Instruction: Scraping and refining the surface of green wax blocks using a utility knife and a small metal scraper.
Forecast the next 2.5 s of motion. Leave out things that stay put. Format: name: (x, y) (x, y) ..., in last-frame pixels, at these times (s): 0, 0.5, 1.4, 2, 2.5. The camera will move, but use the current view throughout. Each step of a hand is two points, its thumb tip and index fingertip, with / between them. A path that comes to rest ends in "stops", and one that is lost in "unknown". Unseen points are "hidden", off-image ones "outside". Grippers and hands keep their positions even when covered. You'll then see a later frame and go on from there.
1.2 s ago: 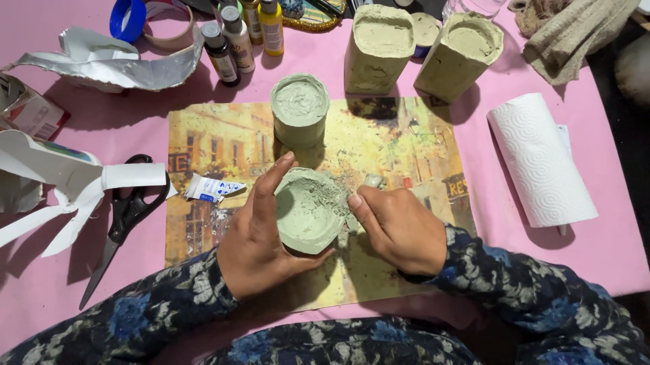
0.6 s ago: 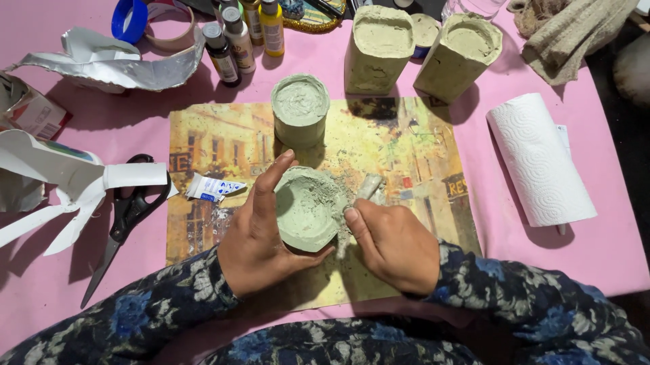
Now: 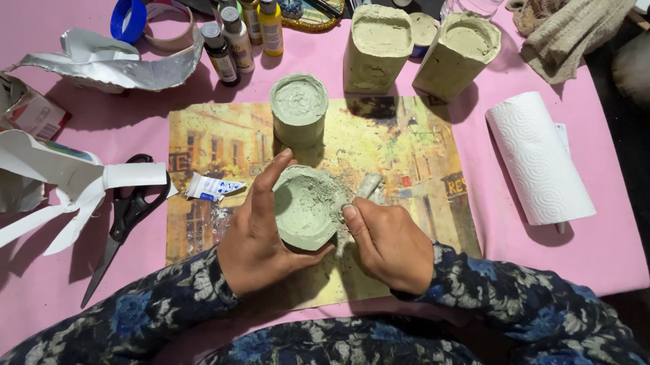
small metal blade tool: (345, 206) (344, 209) (345, 206) (368, 178) (367, 180)
left hand: (328, 249)/(285, 153) (330, 249)/(285, 154) (314, 257)/(289, 151) (330, 250)/(332, 205) (333, 244)/(337, 210)
right hand: (347, 209)/(357, 226) (343, 212)/(351, 227) (352, 203)/(365, 218) (370, 179)/(381, 201) (371, 181)/(383, 205)

